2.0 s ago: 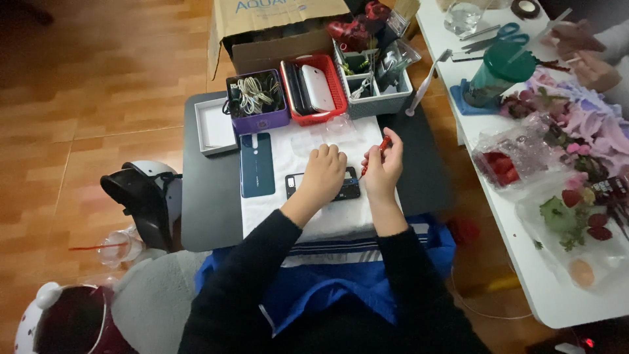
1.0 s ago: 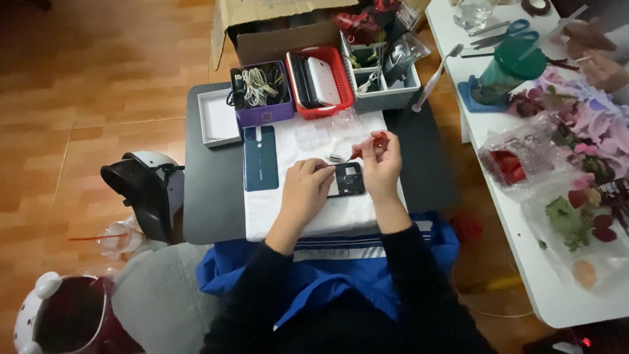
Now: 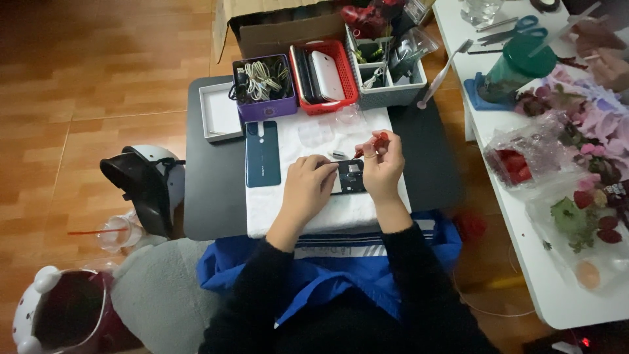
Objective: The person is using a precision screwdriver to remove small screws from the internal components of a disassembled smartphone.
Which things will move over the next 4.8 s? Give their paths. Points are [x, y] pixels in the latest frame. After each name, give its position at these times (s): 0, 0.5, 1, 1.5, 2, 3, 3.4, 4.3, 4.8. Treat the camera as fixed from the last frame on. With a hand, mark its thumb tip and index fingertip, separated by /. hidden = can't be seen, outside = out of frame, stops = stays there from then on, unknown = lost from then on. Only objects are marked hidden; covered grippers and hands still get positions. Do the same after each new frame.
red precision screwdriver: [368, 148] [365, 148] [354, 147] [355, 144] [357, 142] [354, 147] [356, 145] [356, 143] [354, 148]
right hand: [367, 141]/[373, 133] [363, 143]/[370, 133] [344, 148]/[350, 130] [346, 140]/[349, 120] [348, 142]/[356, 122] [353, 139]/[351, 127] stops

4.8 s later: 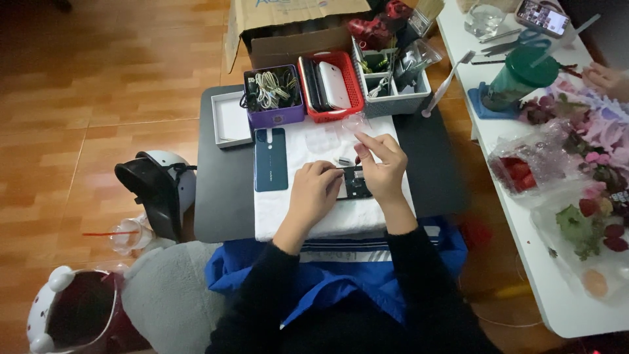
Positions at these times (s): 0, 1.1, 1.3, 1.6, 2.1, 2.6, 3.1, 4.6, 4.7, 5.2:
red precision screwdriver: [360, 154] [364, 149] [361, 154] [362, 151] [362, 155] [367, 155] [392, 155] [369, 159] [369, 160] [368, 125]
left hand: [338, 179]/[342, 173] [338, 180]/[342, 174] [338, 179]/[342, 173] [338, 180]/[341, 174] [339, 180]/[342, 174] [338, 181]/[342, 175] [338, 171]/[346, 156] [350, 157]/[349, 150] [349, 157]/[349, 149] [342, 161]/[342, 154]
right hand: [357, 145]/[356, 134] [355, 145]/[362, 129] [363, 144]/[362, 130] [352, 147]/[359, 136] [363, 147]/[362, 134] [375, 143]/[377, 129] [408, 150]/[415, 135] [351, 157]/[353, 158] [352, 156]/[353, 158] [357, 126]/[359, 125]

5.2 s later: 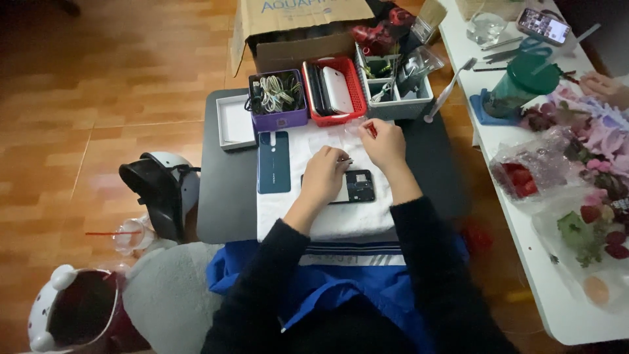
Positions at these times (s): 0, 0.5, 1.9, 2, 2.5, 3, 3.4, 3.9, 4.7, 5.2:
red precision screwdriver: [371, 129] [401, 124] [390, 131] [390, 131] [394, 130] [391, 132] [349, 148] [338, 143] [337, 147] [333, 150]
small silver cylindrical magnet: [345, 161] [344, 161] [362, 118] [364, 117] [365, 121] hidden hidden hidden hidden hidden
left hand: [345, 164]/[345, 157] [342, 163]/[343, 158] [363, 118]/[362, 112] [365, 118]/[365, 111] [368, 123]/[364, 114] [357, 161]/[359, 158] [320, 145]/[320, 133] [319, 137]/[319, 132] [315, 138]/[315, 133] [323, 146]/[320, 134]
right hand: [360, 130]/[362, 128] [395, 114]/[387, 119] [368, 123]/[368, 119] [364, 125]/[366, 119] [367, 123]/[371, 121] [372, 128]/[373, 125] [338, 144]/[339, 142] [331, 143]/[330, 141] [335, 146]/[328, 137] [337, 155]/[326, 144]

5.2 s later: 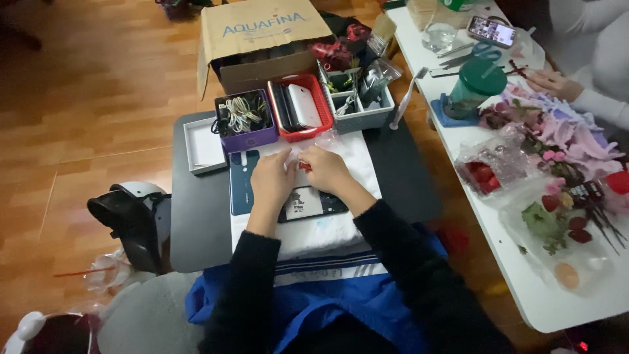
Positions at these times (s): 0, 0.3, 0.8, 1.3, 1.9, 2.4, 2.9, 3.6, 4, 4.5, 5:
red precision screwdriver: [305, 166] [302, 172] [302, 171] [306, 170] [312, 165] [341, 153] [345, 159] [349, 157] [346, 154] [354, 178] [368, 181]
left hand: [293, 163]/[289, 152] [295, 166]/[288, 148] [294, 165]/[288, 154] [296, 165]/[289, 156] [296, 162]/[288, 150] [331, 185]/[328, 169] [329, 179]/[327, 174] [199, 182]/[192, 176] [201, 185]/[200, 169] [290, 216]/[286, 199] [329, 216]/[326, 195]
right hand: [309, 170]/[297, 161] [315, 177]/[299, 160] [313, 176]/[293, 150] [313, 174]/[306, 164] [316, 162]/[305, 158] [328, 146]/[316, 143] [342, 134]/[327, 134] [355, 125]/[341, 131] [356, 122]/[335, 131] [343, 174]/[344, 175] [365, 169]/[362, 180]

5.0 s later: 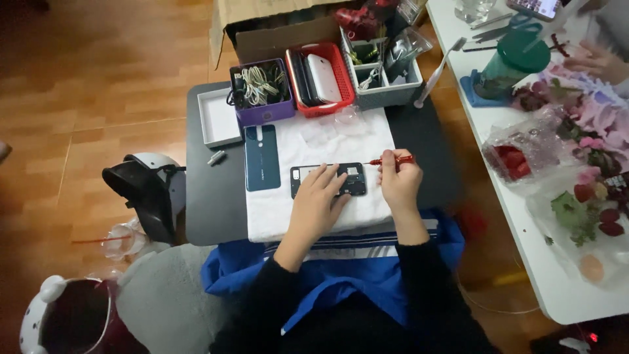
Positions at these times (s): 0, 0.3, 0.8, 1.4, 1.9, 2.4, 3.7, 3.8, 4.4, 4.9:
red precision screwdriver: [390, 161] [389, 162] [389, 161] [375, 149] [365, 147] [366, 158] [368, 156] stops
right hand: [388, 149]/[384, 160] [386, 149]/[382, 161] [387, 149]/[383, 159] [364, 151]/[362, 149] [362, 151]/[361, 127] [368, 149]/[368, 134] [371, 149]/[366, 140] [371, 149]/[367, 139] [369, 141]/[367, 133] [370, 139]/[370, 130]

